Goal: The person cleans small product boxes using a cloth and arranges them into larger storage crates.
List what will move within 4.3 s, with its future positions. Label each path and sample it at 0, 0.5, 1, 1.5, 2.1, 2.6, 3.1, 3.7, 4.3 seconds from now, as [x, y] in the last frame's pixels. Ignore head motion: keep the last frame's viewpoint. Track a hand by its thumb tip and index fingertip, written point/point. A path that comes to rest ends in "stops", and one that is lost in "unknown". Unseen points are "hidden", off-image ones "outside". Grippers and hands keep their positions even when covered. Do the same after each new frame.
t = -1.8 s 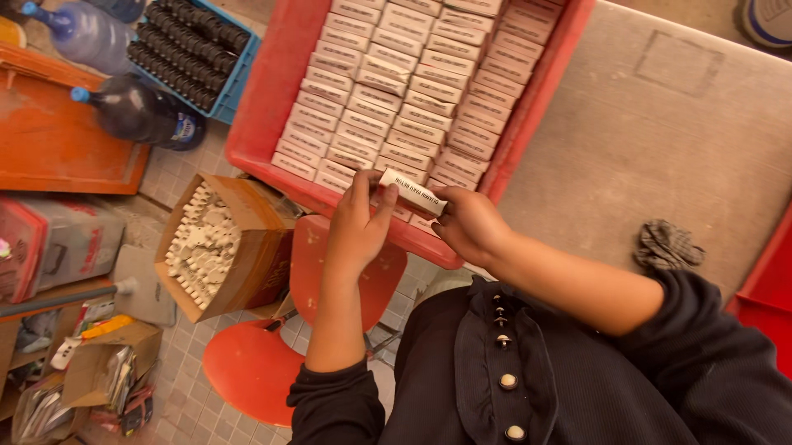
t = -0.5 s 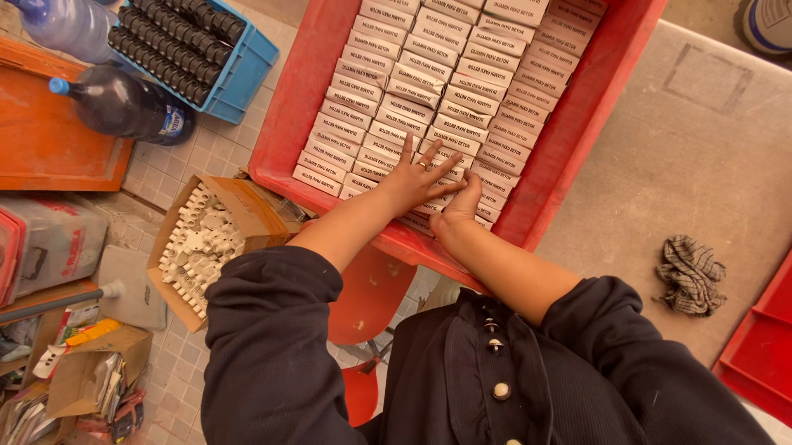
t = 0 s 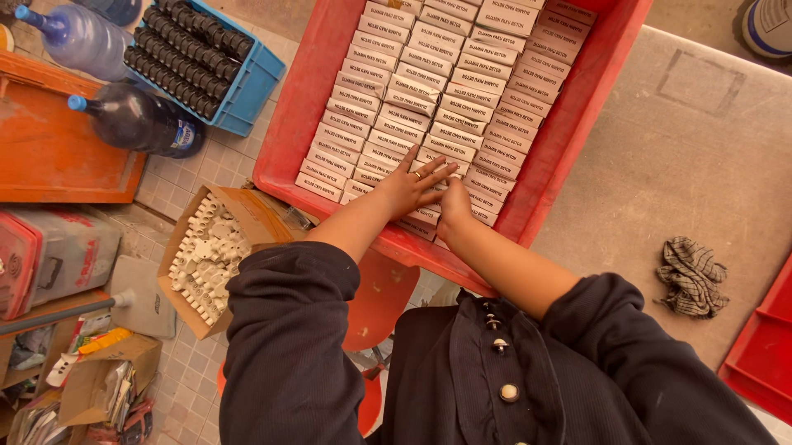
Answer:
small white product box: hidden hidden hidden outside outside outside outside [646, 263] [621, 260]
dark striped cloth: [692, 277] [692, 277] [692, 277] [692, 277] [692, 277] [692, 277] [692, 277] [692, 277] [655, 260]
left hand: [424, 202]/[455, 195] [411, 233]/[462, 206] [572, 211]/[631, 131] outside outside outside outside [678, 316]/[726, 247] [634, 300]/[671, 232]
right hand: [448, 176]/[453, 190] [468, 215]/[451, 210] [683, 236]/[635, 210] outside outside outside outside [714, 264]/[708, 252] [689, 285]/[685, 255]

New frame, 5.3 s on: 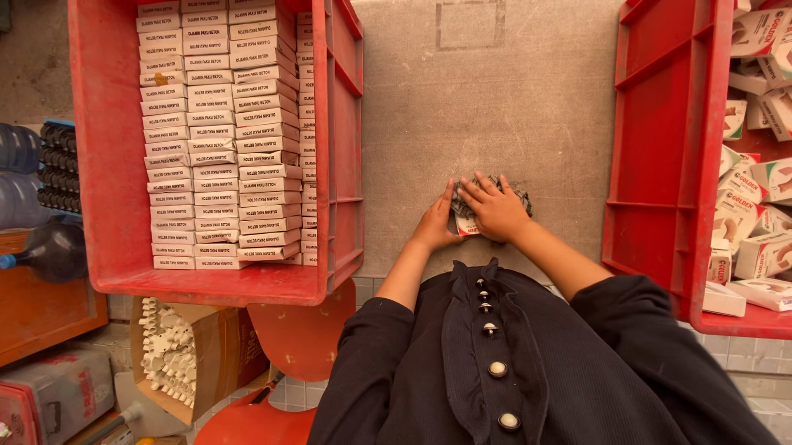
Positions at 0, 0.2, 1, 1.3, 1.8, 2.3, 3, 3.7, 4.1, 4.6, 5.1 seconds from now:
small white product box: [465, 220] [468, 203] [467, 215] [472, 211] [463, 209] [462, 209] [469, 219] [474, 212] [475, 213] [479, 208] [470, 214]
dark striped cloth: [495, 200] [496, 214] [481, 206] [498, 165] [474, 214] [469, 214] [466, 190] [485, 164] [478, 179] [496, 188] [457, 185]
left hand: [467, 245]/[455, 177] [466, 244]/[456, 177] [467, 246]/[452, 179] [467, 247]/[452, 179] [464, 238]/[450, 177] [468, 247]/[450, 179] [471, 247]/[451, 180] [473, 248]/[447, 179] [475, 249]/[448, 181] [492, 244]/[470, 167] [494, 243]/[472, 191]
right hand: [479, 219]/[453, 191] [470, 243]/[443, 216] [470, 198]/[459, 177] [521, 136]/[519, 146] [468, 239]/[459, 215] [469, 235]/[451, 210] [466, 212]/[461, 181] [483, 180]/[497, 164] [479, 197]/[488, 174] [492, 209]/[500, 182] [450, 201]/[449, 168]

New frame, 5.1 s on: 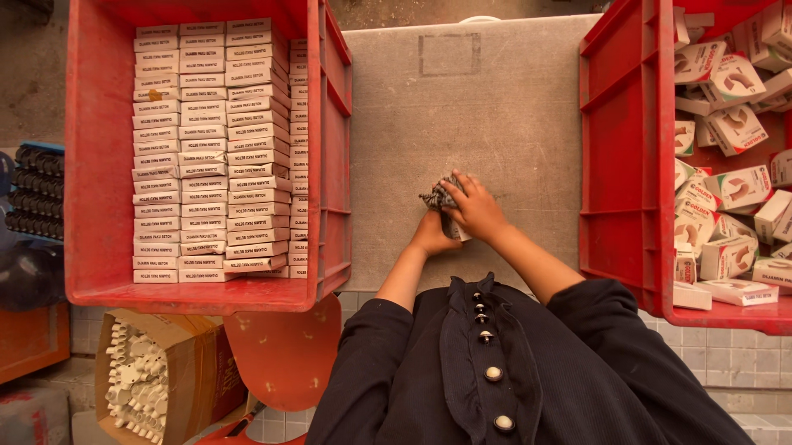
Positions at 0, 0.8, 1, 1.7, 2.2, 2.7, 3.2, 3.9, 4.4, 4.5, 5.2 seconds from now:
dark striped cloth: [442, 198] [465, 169] [488, 171] [461, 211] [464, 216] [458, 221] [456, 218] [528, 217] [561, 207] [567, 206] [525, 203]
left hand: [478, 250]/[457, 203] [471, 252]/[456, 180] [471, 256]/[459, 185] [465, 252]/[452, 185] [463, 253]/[457, 188] [461, 254]/[452, 188] [462, 252]/[447, 186] [466, 255]/[448, 187] [471, 250]/[442, 191] [470, 251]/[441, 191] [463, 253]/[443, 187]
right hand: [436, 210]/[435, 180] [462, 170]/[471, 155] [479, 170]/[487, 150] [465, 224]/[452, 200] [471, 230]/[460, 207] [464, 232]/[451, 216] [464, 232]/[450, 217] [539, 210]/[544, 209] [600, 206]/[602, 204] [612, 197]/[614, 197] [492, 207]/[490, 204]

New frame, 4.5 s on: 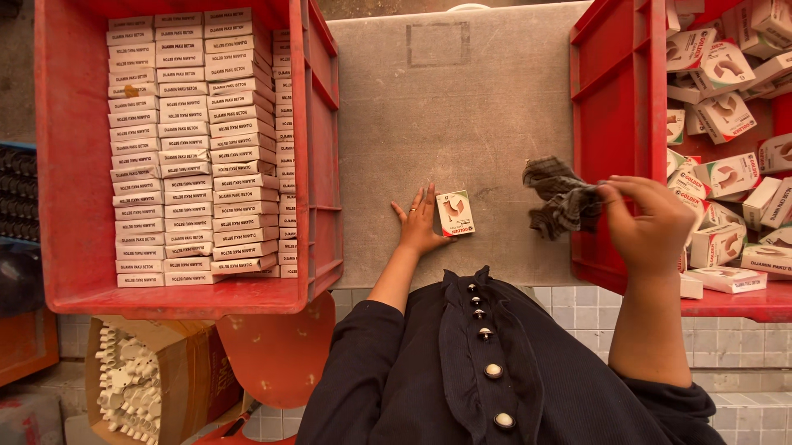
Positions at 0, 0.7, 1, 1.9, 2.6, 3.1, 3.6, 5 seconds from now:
dark striped cloth: [561, 198] [518, 195] [513, 200] [518, 191] [519, 156] [521, 129] [517, 137] [498, 159]
left hand: [462, 244]/[432, 184] [456, 247]/[434, 180] [452, 247]/[434, 180] [452, 250]/[432, 181] [451, 245]/[425, 180] [451, 248]/[427, 179] [447, 250]/[429, 181] [453, 240]/[430, 166]
right hand: [605, 188]/[607, 187] [484, 200]/[483, 196] [444, 234]/[440, 202] [474, 197]/[478, 164] unknown

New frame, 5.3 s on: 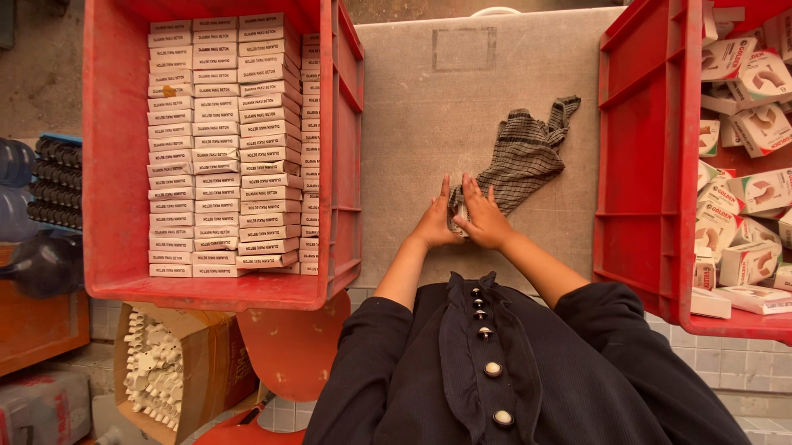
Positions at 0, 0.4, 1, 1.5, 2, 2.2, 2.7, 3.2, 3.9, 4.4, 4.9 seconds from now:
small white product box: [459, 219] [469, 215] [450, 224] [451, 227] [449, 223] [453, 220] [423, 185] [208, 265] [248, 277] [250, 275] [260, 274]
left hand: [473, 248]/[449, 172] [473, 253]/[463, 177] [459, 249]/[444, 181] [458, 249]/[443, 181] [460, 249]/[438, 180] [457, 252]/[432, 182] [450, 242]/[394, 179] [213, 269]/[206, 250] [247, 280]/[234, 273] [243, 273]/[238, 276] [224, 238]/[240, 248]
right hand: [443, 225]/[453, 179] [494, 252]/[487, 225] [448, 251]/[444, 217] [454, 248]/[441, 221] [447, 236]/[440, 208] [465, 210]/[471, 190] [490, 186]/[463, 180] [258, 250]/[253, 242] [268, 286]/[273, 275] [276, 286]/[273, 274] [287, 279]/[290, 275]

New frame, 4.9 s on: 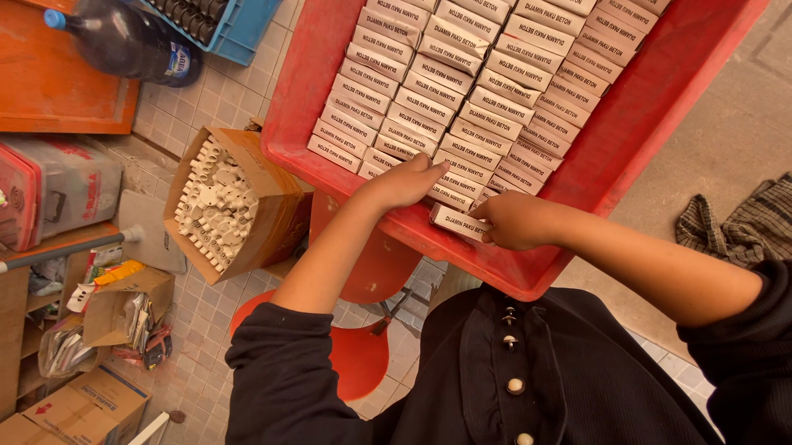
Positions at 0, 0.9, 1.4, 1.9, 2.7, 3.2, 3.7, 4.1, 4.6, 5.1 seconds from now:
small white product box: [459, 224] [437, 199] [440, 201] [440, 207] [443, 209] [443, 209] [443, 209] [443, 209] hidden hidden
left hand: [451, 167]/[432, 173] [427, 205]/[418, 192] [426, 204]/[421, 196] [412, 191]/[406, 180] [428, 181]/[421, 154] [446, 226]/[451, 142] [458, 199]/[486, 125] [485, 181]/[519, 108] [676, 216]/[736, 91] outside
right hand: [486, 243]/[480, 235] [449, 219]/[454, 207] [454, 211]/[458, 208] [463, 227]/[486, 217] [468, 198]/[482, 195] [512, 144]/[514, 166] [541, 115]/[530, 125] [541, 103]/[539, 124] outside outside

